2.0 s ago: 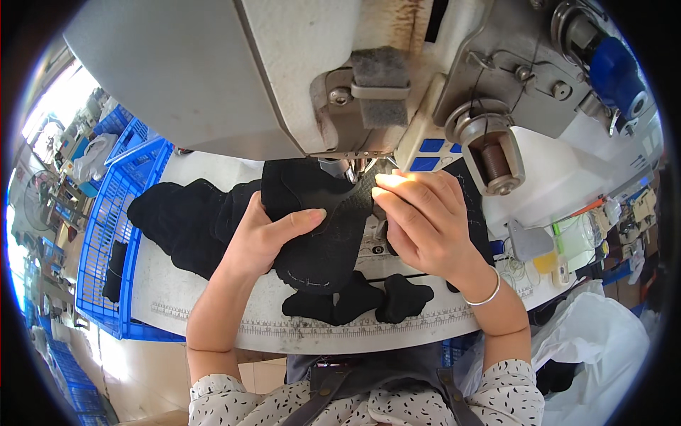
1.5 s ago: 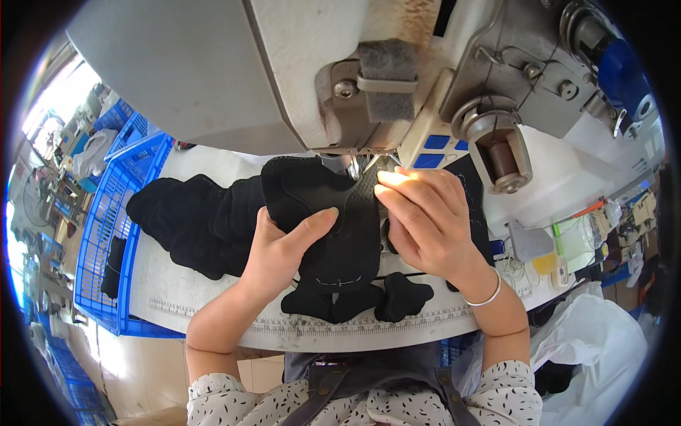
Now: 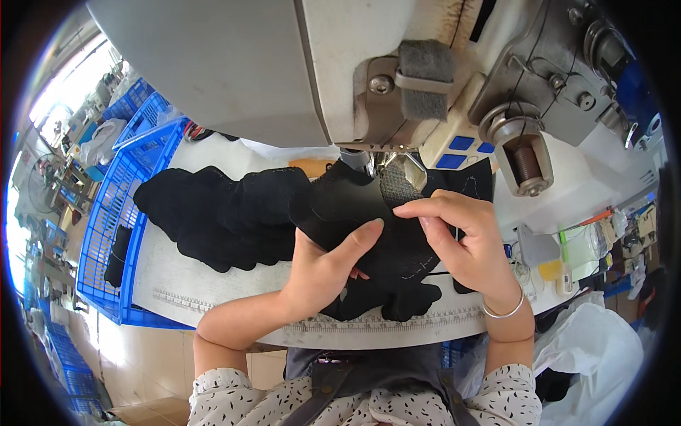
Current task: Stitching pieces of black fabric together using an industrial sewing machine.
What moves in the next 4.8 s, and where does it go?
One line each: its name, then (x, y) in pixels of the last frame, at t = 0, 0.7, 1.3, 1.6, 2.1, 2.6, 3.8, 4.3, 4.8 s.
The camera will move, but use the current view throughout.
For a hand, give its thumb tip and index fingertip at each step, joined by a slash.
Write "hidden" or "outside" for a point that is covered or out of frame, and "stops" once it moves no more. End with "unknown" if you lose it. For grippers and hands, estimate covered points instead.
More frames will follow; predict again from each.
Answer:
black mesh panel with stitched patch: (367, 222) (368, 208) (365, 213) (363, 208) (369, 196) (366, 190) (344, 200) (353, 202) (357, 200)
left hand: (378, 222)/(377, 210) (382, 206)/(381, 205) (361, 198)/(358, 208) (353, 174)/(360, 182) (354, 175)/(355, 183) (322, 167)/(335, 182) (354, 217)/(358, 225) (371, 222)/(374, 228) (357, 205)/(357, 220)
right hand: (425, 218)/(403, 210) (426, 195)/(413, 188) (409, 233)/(397, 213) (405, 224)/(392, 210) (424, 187)/(411, 177) (427, 172)/(420, 161) (422, 202)/(412, 182) (422, 201)/(411, 181) (427, 205)/(410, 180)

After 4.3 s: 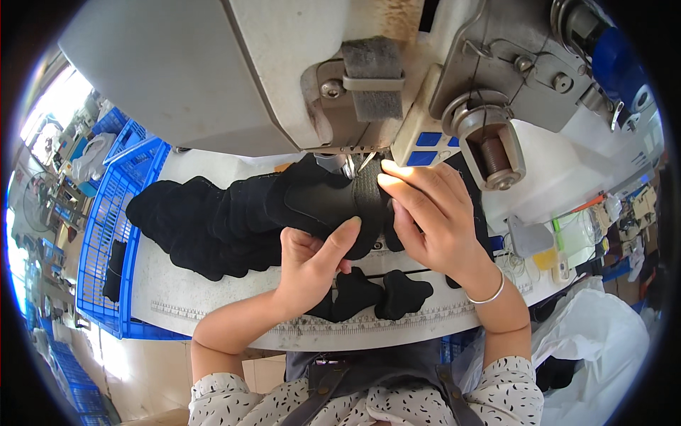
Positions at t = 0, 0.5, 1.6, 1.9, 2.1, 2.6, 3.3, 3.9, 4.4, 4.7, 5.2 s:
black mesh panel with stitched patch: (335, 204) (339, 202) (342, 202) (341, 204) (339, 202) (335, 197) (270, 208) (275, 202) stops
small black lobed patch: (310, 299) (310, 299) (310, 299) (310, 299) (310, 299) (310, 299) (310, 299) (310, 299) (310, 299) (319, 299) (333, 299)
left hand: (354, 223)/(359, 229) (340, 207)/(342, 222) (352, 213)/(356, 227) (349, 211)/(354, 230) (346, 209)/(351, 228) (339, 198)/(339, 223) (262, 213)/(236, 183) (269, 202)/(267, 194) (295, 232)/(282, 209) (345, 303)/(344, 268) (345, 289)/(337, 284)
right hand: (406, 199)/(392, 180) (411, 204)/(391, 179) (406, 214)/(385, 180) (401, 216)/(385, 181) (400, 215)/(383, 180) (403, 214)/(386, 178) (434, 195)/(425, 180) (415, 218)/(430, 183) (414, 219)/(430, 183) (414, 215)/(434, 178) (439, 213)/(459, 166)

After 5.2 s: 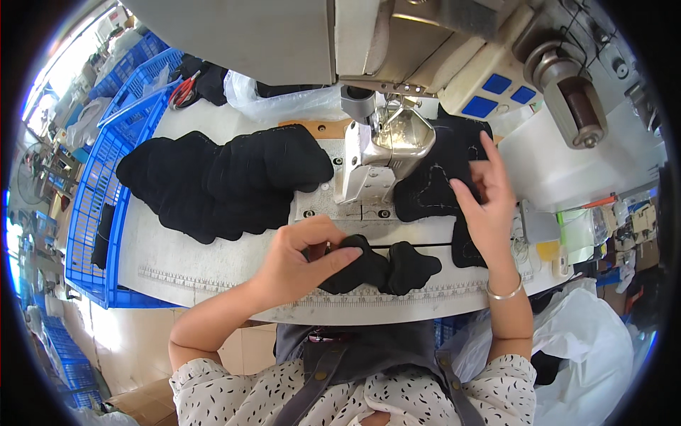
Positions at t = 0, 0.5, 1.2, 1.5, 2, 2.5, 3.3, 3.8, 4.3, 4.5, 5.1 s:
black mesh panel with chalk marks: (434, 179) (406, 218) (362, 227) (357, 220) (359, 224) (359, 225) (347, 217) (319, 185) (376, 153) stops
small black lobed patch: (338, 268) (391, 270) (362, 283) (362, 276) (366, 281) (366, 282) (359, 268) (325, 230) (360, 160) (362, 161) (358, 156)
left hand: (352, 258)/(343, 251) (383, 275)/(379, 259) (356, 271)/(372, 259) (351, 259)/(366, 256) (361, 268)/(370, 259) (359, 267)/(368, 261) (346, 234)/(360, 224) (306, 180)/(322, 171) (365, 121)/(367, 113) (356, 123)/(364, 121) (353, 117)/(365, 111)
right hand: (456, 185)/(481, 139) (427, 261)/(452, 230) (402, 279)/(411, 277) (400, 278)/(412, 276) (399, 285)/(410, 282) (400, 283)/(411, 283) (402, 269)/(415, 267) (373, 219)/(382, 246) (409, 174)/(404, 188) (407, 169)/(415, 200) (402, 172)/(404, 192)

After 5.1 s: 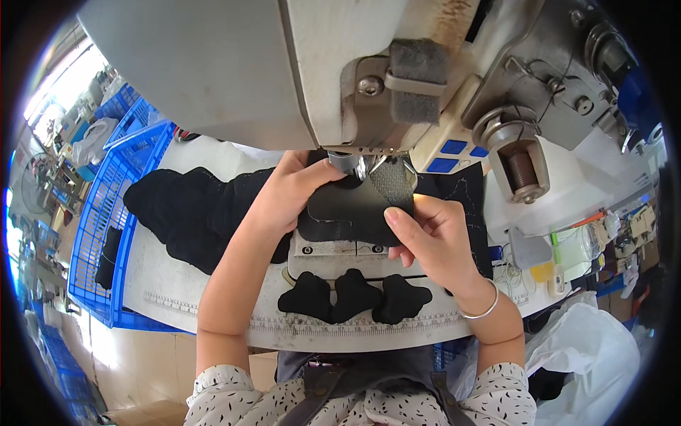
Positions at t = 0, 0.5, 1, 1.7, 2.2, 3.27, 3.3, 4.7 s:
black mesh panel with chalk marks: (360, 198) (357, 197) (356, 197) (358, 193) (359, 194) (349, 186) (347, 186) (329, 178)
small black lobed patch: (348, 200) (347, 201) (352, 202) (359, 198) (355, 197) (338, 177) (337, 177) (323, 172)
left hand: (343, 165)/(354, 158) (350, 206)/(345, 197) (337, 199)/(338, 191) (344, 189)/(341, 178) (332, 172)/(330, 179) (333, 154)/(332, 144) (333, 153)/(331, 144) (324, 181)/(324, 191)
right hand: (388, 214)/(391, 232) (390, 208)/(400, 234) (412, 230)/(394, 214) (400, 229)/(392, 208) (387, 227)/(381, 209) (389, 204)/(384, 188) (389, 204)/(384, 188) (400, 209)/(393, 192)

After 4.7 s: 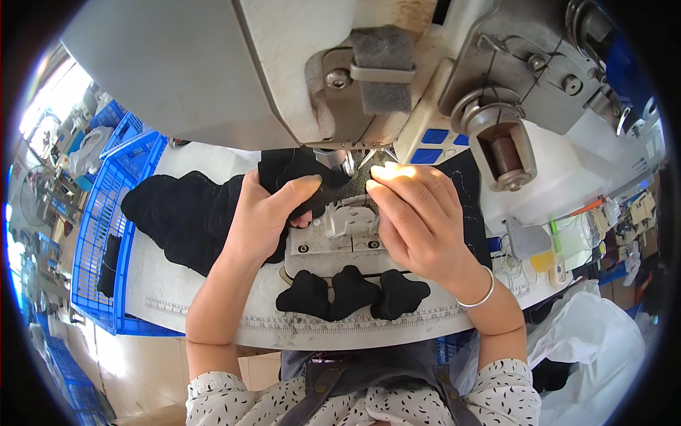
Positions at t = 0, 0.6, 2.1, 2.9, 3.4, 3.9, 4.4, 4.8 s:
black mesh panel with chalk marks: (317, 177) (306, 189) (313, 210) (314, 196) (310, 176) (302, 174) (280, 209) (306, 205)
small black lobed patch: (311, 170) (308, 180) (332, 203) (330, 188) (316, 171) (305, 168) (306, 174) (312, 174)
left hand: (313, 179)/(313, 189) (320, 191)/(325, 184) (349, 228)/(352, 237) (341, 207)/(343, 234) (331, 184)/(334, 203) (326, 171)/(335, 196) (335, 186)/(341, 187) (297, 186)/(299, 170)
right hand: (391, 204)/(381, 187) (391, 204)/(378, 186) (389, 233)/(387, 232) (386, 219)/(380, 213) (387, 206)/(379, 194) (390, 201)/(380, 181) stops

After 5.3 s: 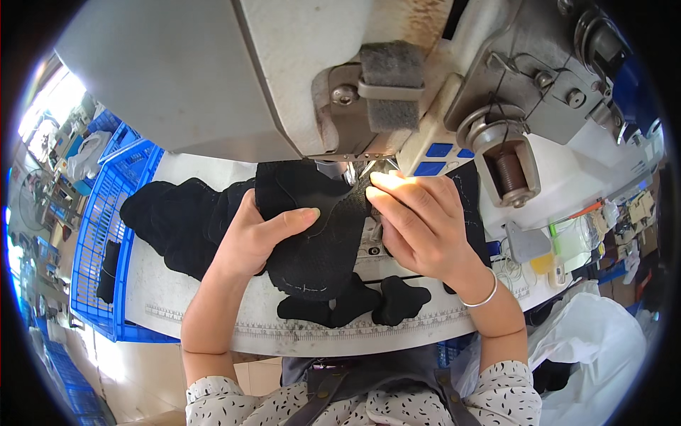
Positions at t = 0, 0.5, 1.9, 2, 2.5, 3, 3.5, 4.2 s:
black mesh panel with chalk marks: (314, 226) (327, 228) (351, 231) (352, 230) (361, 222) (355, 221) (350, 218) (354, 205)
small black lobed patch: (305, 197) (312, 199) (325, 210) (327, 210) (332, 203) (323, 199) (320, 188) (308, 178)
left hand: (315, 210)/(323, 191) (332, 218)/(336, 202) (357, 228)/(357, 218) (363, 231)/(361, 221) (367, 217)/(364, 213) (351, 204)/(358, 215) (342, 200)/(341, 212) (332, 179)/(338, 189)
right hand: (395, 213)/(382, 194) (398, 213)/(384, 193) (408, 228)/(384, 221) (409, 224)/(390, 217) (410, 194)/(398, 189) (403, 214)/(390, 204) (395, 222)/(383, 214) (403, 187)/(391, 180)

